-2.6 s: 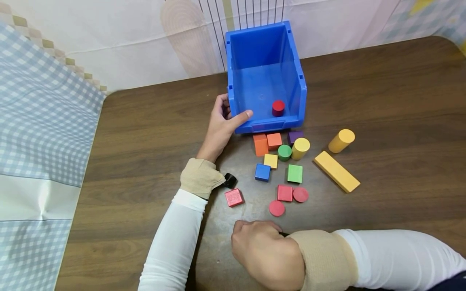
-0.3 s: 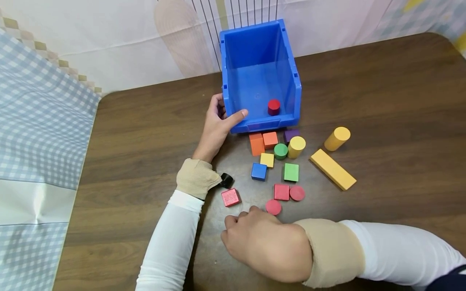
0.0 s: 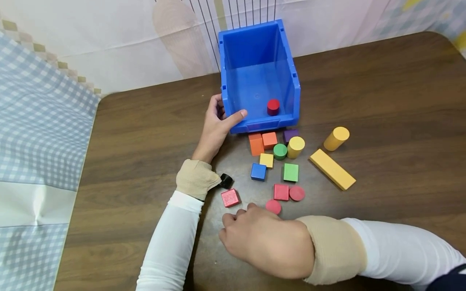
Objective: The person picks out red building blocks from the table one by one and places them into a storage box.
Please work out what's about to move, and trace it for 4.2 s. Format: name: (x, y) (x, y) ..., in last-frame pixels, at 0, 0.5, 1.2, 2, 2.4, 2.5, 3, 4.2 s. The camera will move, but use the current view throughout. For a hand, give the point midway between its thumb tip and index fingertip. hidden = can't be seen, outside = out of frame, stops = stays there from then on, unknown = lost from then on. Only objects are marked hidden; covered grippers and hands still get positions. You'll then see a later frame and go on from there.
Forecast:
right hand: (238, 242) (239, 236) (234, 232) (241, 217) (241, 211) (241, 210) (243, 206) (244, 196)

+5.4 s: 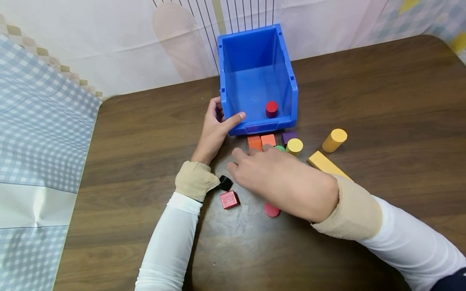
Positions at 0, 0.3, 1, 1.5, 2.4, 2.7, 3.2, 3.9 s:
short red cylinder block: hidden hidden hidden hidden hidden (237, 148) (238, 136) (240, 123)
right hand: (250, 176) (250, 172) (248, 168) (246, 164) (240, 147) (235, 143) (236, 134) (240, 125)

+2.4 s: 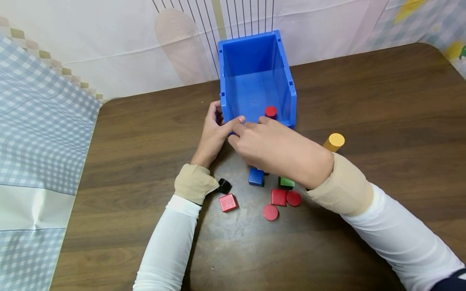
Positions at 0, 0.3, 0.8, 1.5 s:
short red cylinder block: hidden (237, 151) (238, 139) (240, 126)
right hand: (240, 150) (235, 146) (235, 137) (240, 128)

